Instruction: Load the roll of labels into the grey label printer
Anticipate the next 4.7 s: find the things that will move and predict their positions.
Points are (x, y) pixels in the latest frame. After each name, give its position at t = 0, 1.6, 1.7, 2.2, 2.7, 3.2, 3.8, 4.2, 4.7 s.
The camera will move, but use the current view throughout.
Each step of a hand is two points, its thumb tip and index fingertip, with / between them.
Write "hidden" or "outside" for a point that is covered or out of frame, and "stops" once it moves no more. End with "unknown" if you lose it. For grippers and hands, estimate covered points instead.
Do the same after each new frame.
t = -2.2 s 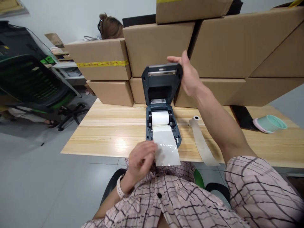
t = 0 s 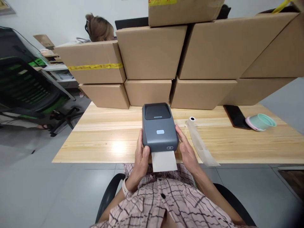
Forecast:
grey label printer: (159, 127) (158, 109) stops
large wide white label roll: (157, 120) (157, 120) (157, 120) (155, 120) (185, 101) (176, 110) stops
small narrow white label roll: (191, 121) (191, 121) (191, 121) (191, 121) (191, 121) (191, 121) (170, 121) (155, 126) (157, 127)
left hand: (147, 145)/(141, 130) (150, 126)/(143, 106) (149, 127)/(142, 107) (148, 127)/(142, 106) (148, 127)/(142, 106) (148, 126)/(143, 106) stops
right hand: (180, 143)/(176, 127) (163, 83)/(173, 61) (162, 84)/(173, 57) (156, 128)/(144, 110) (185, 110)/(176, 90) (188, 110)/(184, 98) (171, 126)/(163, 118) (155, 127)/(149, 121) (162, 149)/(156, 140)

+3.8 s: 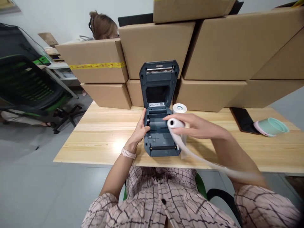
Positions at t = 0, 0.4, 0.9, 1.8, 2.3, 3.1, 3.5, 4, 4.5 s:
grey label printer: (160, 109) (160, 109) (160, 108) (160, 109) (160, 108) (165, 128) (163, 131) stops
small narrow white label roll: (174, 125) (158, 128) (160, 129) (159, 129) (160, 129) (163, 139) stops
left hand: (151, 129)/(147, 107) (151, 129)/(146, 108) (153, 128)/(147, 108) (155, 127)/(148, 108) (156, 127)/(150, 109) (133, 128)/(131, 111) (153, 145)/(162, 136) (144, 156)/(150, 164) (148, 155)/(150, 162)
right hand: (175, 130)/(166, 121) (157, 129)/(151, 123) (164, 154)/(159, 143) (161, 159)/(158, 144) (163, 164)/(158, 147) (194, 112)/(175, 102) (180, 148)/(167, 138) (178, 145)/(166, 138) (161, 145)/(161, 139)

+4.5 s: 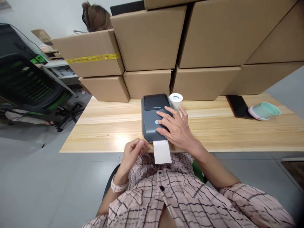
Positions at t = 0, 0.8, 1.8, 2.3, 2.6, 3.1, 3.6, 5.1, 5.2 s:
grey label printer: (157, 117) (156, 101) (156, 99) stops
large wide white label roll: (176, 101) (176, 101) (176, 101) (176, 101) (176, 101) (178, 95) (155, 112) stops
small narrow white label roll: (154, 118) (154, 118) (170, 107) (195, 109) stops
left hand: (145, 141)/(148, 147) (153, 114)/(144, 100) (148, 117)/(141, 99) (149, 116)/(143, 99) (148, 116)/(142, 99) (149, 116)/(143, 99) (148, 116)/(143, 100) (154, 133)/(140, 117) (155, 133)/(140, 116)
right hand: (157, 130)/(157, 126) (157, 62)/(158, 38) (175, 120)/(161, 113) (193, 114)/(191, 110) (194, 104)/(189, 92) (178, 96)/(173, 90) (154, 120)/(150, 109) (179, 64)/(179, 54) unknown

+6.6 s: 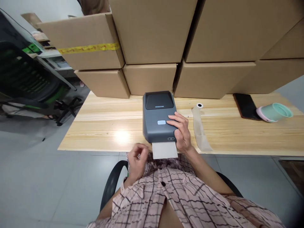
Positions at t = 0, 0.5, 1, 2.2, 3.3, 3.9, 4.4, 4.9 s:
grey label printer: (160, 117) (160, 116) (159, 117) (159, 117) (158, 98) stops
large wide white label roll: (158, 109) (158, 109) (158, 109) (158, 109) (158, 109) (156, 110) (190, 91) (182, 97)
left hand: (144, 142)/(141, 141) (160, 149)/(156, 157) (129, 119)/(133, 124) (151, 138)/(141, 121) (150, 117)/(142, 96) unknown
right hand: (177, 130)/(165, 123) (166, 134)/(161, 122) (164, 146)/(163, 123) (167, 136)/(166, 122) (167, 38)/(174, 15) (158, 118)/(142, 99) (189, 98)/(184, 73) (202, 99)/(198, 85)

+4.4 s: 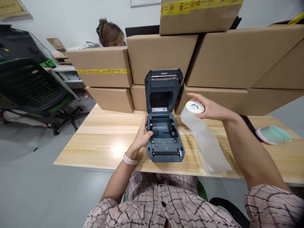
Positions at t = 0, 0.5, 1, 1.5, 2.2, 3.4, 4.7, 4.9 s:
grey label printer: (163, 115) (164, 115) (164, 115) (163, 114) (162, 114) (163, 113) (165, 118) (166, 134)
large wide white label roll: (192, 111) (186, 118) stops
small narrow white label roll: (201, 127) (201, 127) (207, 125) (160, 129) (159, 131) (161, 131) stops
left hand: (153, 133)/(148, 112) (152, 133)/(147, 113) (152, 133)/(149, 113) (153, 133)/(149, 114) (154, 133)/(151, 115) (157, 131)/(152, 115) (164, 162)/(142, 138) (150, 151)/(138, 133)
right hand: (192, 117)/(186, 95) (203, 119)/(199, 106) (197, 128)/(188, 121) (156, 133)/(150, 119) (165, 162)/(159, 153) (169, 163)/(161, 157) (190, 72)/(171, 75) (188, 142)/(172, 130)

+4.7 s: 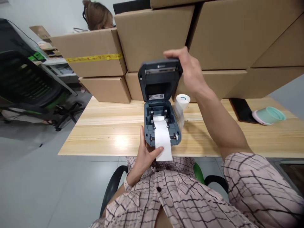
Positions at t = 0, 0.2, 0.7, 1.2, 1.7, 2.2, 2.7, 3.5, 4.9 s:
grey label printer: (161, 103) (161, 118) (161, 120) (161, 121) (161, 119) (161, 109) (160, 101) stops
large wide white label roll: (182, 103) (182, 103) (182, 103) (182, 103) (182, 103) (182, 103) (182, 103) (182, 103) (182, 93)
small narrow white label roll: (159, 119) (159, 119) (159, 119) (159, 119) (159, 119) (159, 119) (159, 118) (168, 113) hidden
left hand: (162, 146)/(140, 125) (147, 136)/(135, 121) (156, 130)/(143, 115) (163, 151)/(160, 162) (136, 135)/(141, 144) (149, 117)/(144, 109) (154, 118)/(147, 103) (149, 119)/(140, 103) (150, 118)/(144, 103)
right hand: (183, 49)/(164, 56) (182, 123)/(167, 113) (174, 138)/(165, 129) (174, 140)/(166, 129) (163, 137)/(162, 129) (168, 94)/(164, 72) (161, 105)/(157, 108) (172, 120)/(162, 115) (176, 107)/(166, 97)

